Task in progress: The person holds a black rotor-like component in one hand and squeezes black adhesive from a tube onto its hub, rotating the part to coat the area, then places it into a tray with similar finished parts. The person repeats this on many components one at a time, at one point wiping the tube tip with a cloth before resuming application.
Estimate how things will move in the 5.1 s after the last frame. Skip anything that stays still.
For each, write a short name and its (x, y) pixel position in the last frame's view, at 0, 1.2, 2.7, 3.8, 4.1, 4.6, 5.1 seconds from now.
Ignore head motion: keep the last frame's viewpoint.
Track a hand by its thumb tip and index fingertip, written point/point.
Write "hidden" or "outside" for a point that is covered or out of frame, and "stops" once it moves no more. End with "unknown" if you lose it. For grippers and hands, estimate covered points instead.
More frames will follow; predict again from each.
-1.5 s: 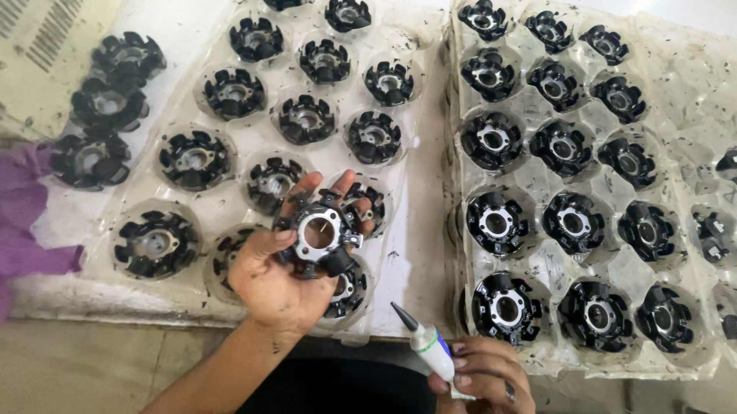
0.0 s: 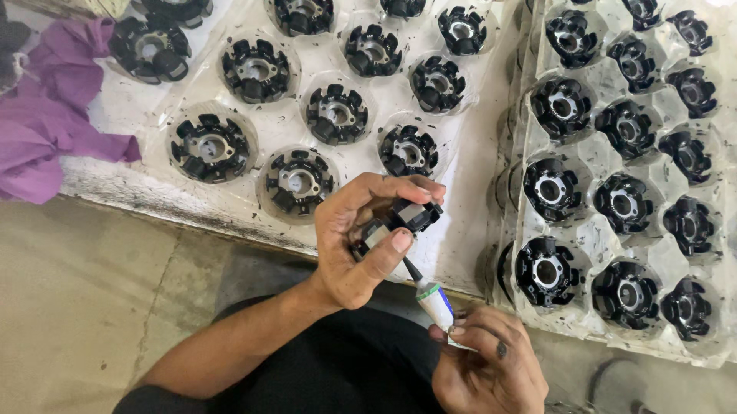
black rotor component: (395, 228) (384, 230) outside outside outside outside hidden
black rotor component: hidden hidden hidden outside (437, 46) (375, 204) (394, 242)
white and blue adhesive tube: (436, 306) (440, 303) (513, 357) (470, 352) (492, 342) (466, 293) (438, 326)
left hand: (402, 231)/(415, 199) (354, 201)/(389, 197) outside outside (430, 17)/(438, 38) (341, 171)/(379, 165) (354, 206)/(387, 212)
right hand: (440, 317)/(461, 330) (452, 320)/(460, 321) (543, 355)/(563, 368) (500, 360)/(510, 364) (508, 338)/(517, 354) (473, 312)/(508, 330) (432, 343)/(479, 366)

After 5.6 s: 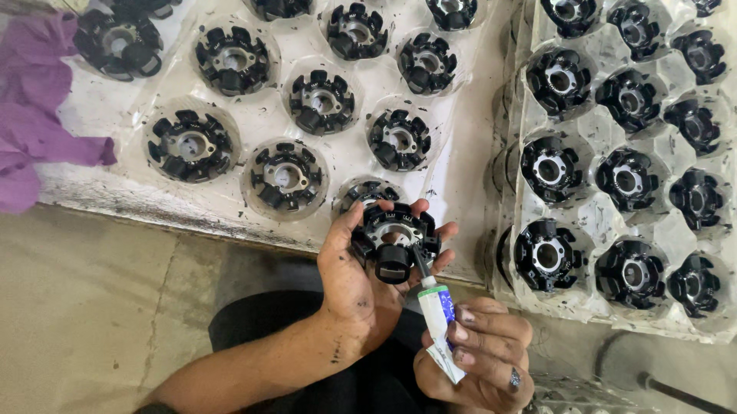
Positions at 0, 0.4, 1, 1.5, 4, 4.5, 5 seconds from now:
black rotor component: (395, 239) (394, 238) (384, 215) (391, 246) outside stops
white and blue adhesive tube: (438, 314) (434, 314) (480, 313) (458, 351) hidden hidden (503, 322)
left hand: (355, 202)/(387, 207) (356, 202)/(385, 207) (347, 221)/(394, 168) (392, 263)/(418, 221) unknown
right hand: (425, 329)/(475, 352) (424, 330)/(474, 352) (492, 335)/(540, 354) (459, 354)/(504, 387) unknown

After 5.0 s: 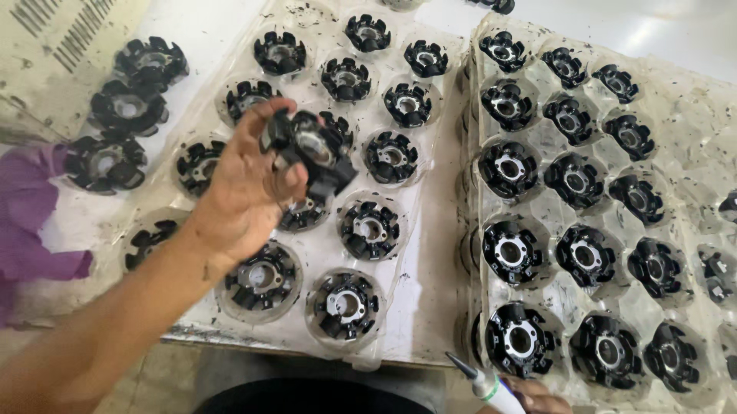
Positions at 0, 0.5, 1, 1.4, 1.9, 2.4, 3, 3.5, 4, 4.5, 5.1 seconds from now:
black rotor component: (309, 149) (347, 312) (360, 332) (361, 329) (356, 325) (362, 324) (355, 316) (324, 121) (322, 45) (313, 46) (313, 46)
white and blue adhesive tube: (497, 393) (437, 393) (422, 403) (421, 403) (430, 404) (429, 399) (417, 385) (547, 389) (581, 297) (468, 145) (412, 67)
clear plastic tray of rotors: (320, 144) (320, 144) (320, 144) (320, 144) (320, 144) (320, 144) (320, 144) (320, 144) (320, 144) (320, 144) (328, 186)
left hand: (300, 167)/(300, 112) (325, 329)/(360, 281) (347, 358)/(376, 311) (346, 336)/(376, 300) (315, 318)/(348, 280) (323, 309)/(362, 288) (320, 293)/(361, 284) (304, 85)/(323, 94) (311, 17)/(312, 11) (186, 266)/(162, 258) (258, 357)/(240, 356)
right hand: outside (449, 412)/outside outside outside (442, 413)/outside (437, 410)/outside (427, 399)/outside (570, 384)/(595, 383) (583, 280)/(585, 266) (458, 170)/(457, 152) (397, 78)/(412, 60)

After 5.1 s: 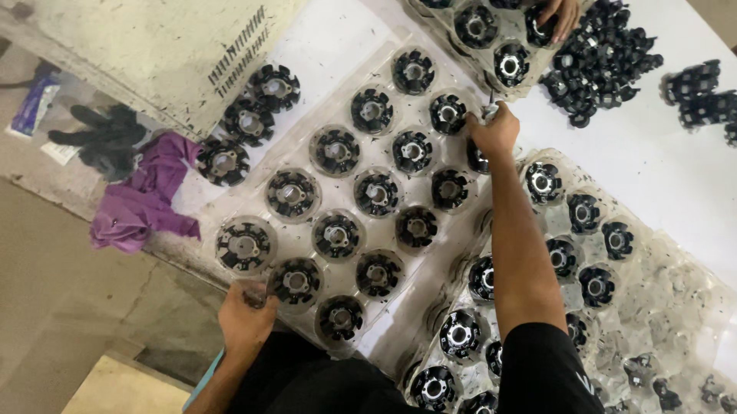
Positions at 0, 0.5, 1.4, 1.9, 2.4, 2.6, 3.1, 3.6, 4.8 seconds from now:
black rotor component: (478, 155) (493, 180) outside (415, 386) (449, 388) stops
black rotor component: (448, 113) (463, 130) outside outside outside stops
black rotor component: (412, 71) (430, 84) outside outside outside stops
white and blue adhesive tube: (489, 112) (487, 107) outside outside (484, 403) (453, 326) (425, 279) (340, 255) (198, 211)
clear plastic tray of rotors: (371, 195) (362, 203) (531, 316) (523, 307) (549, 306) stops
grey knitted cloth: hidden hidden hidden hidden hidden hidden hidden (70, 60) (68, 38)
left hand: (271, 297)/(259, 290) (234, 282)/(226, 263) (553, 169)/(578, 165) (575, 184)/(596, 174) (357, 225)/(367, 204) (295, 220)/(304, 202) (214, 257)/(214, 233) (57, 112)/(50, 77) (76, 66)/(74, 55)
right hand: (471, 116)/(493, 104) (484, 123)/(496, 103) outside outside (477, 382)/(492, 397) (433, 315)/(458, 318) (389, 283)/(410, 289) (288, 261)/(319, 259) (126, 201)/(167, 199)

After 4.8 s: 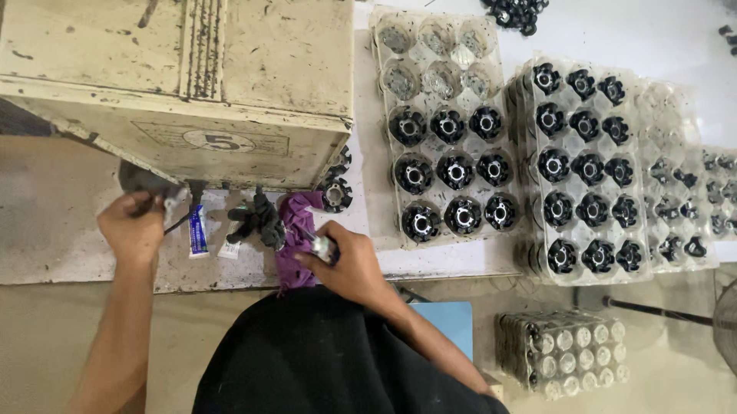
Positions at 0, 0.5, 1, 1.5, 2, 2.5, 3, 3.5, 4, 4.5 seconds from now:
white and blue adhesive tube: (324, 246) (267, 247) (292, 265) (291, 287) (339, 277) (374, 246) (381, 257) (383, 255) (381, 261) (392, 255)
grey knitted cloth: (147, 181) (230, 217) (268, 238) (245, 269) (314, 243) (387, 208) (373, 212) (394, 209) (401, 210) (417, 199)
left hand: (162, 198)/(155, 191) (236, 260)/(229, 235) (271, 269)/(269, 257) (257, 306)/(248, 289) (314, 277)/(314, 263) (373, 245)/(376, 232) (363, 245)/(363, 236) (379, 244)/(381, 231) (384, 249)/(387, 234) (398, 237)/(404, 222)
right hand: (299, 257)/(319, 242) (259, 259)/(266, 233) (303, 278)/(300, 244) (378, 193)/(381, 183) (372, 263)/(367, 260) (398, 239)/(386, 240) (413, 261)/(392, 242) (406, 251)/(391, 249) (408, 246)/(390, 251) (408, 249)/(398, 248)

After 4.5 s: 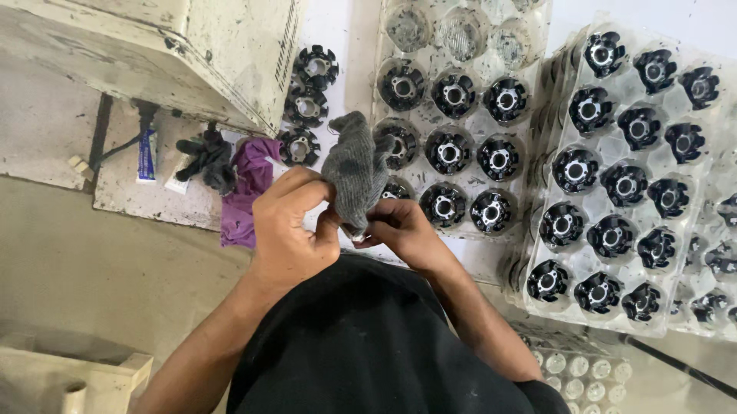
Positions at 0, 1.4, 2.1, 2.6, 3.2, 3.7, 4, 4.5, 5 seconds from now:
white and blue adhesive tube: (357, 228) (363, 193) (352, 214) (342, 222) (370, 214) (373, 208) (375, 208) (376, 208) (371, 219)
grey knitted cloth: (356, 170) (339, 129) (318, 140) (314, 149) (361, 141) (364, 135) (368, 143) (370, 139) (364, 141)
left hand: (329, 210)/(333, 194) (337, 165)/(335, 149) (316, 176)/(308, 173) (312, 187)/(302, 180) (351, 171)/(337, 171) (354, 163)/(345, 166) (358, 171)/(347, 173) (357, 168)/(345, 169) (348, 175)/(342, 167)
right hand: (367, 226)/(356, 222) (388, 219)/(400, 211) (365, 243)/(346, 245) (346, 244)/(329, 245) (358, 238)/(347, 237) (373, 224)/(363, 244) (365, 223)/(358, 236) (379, 214)/(358, 233) (375, 241)/(352, 241)

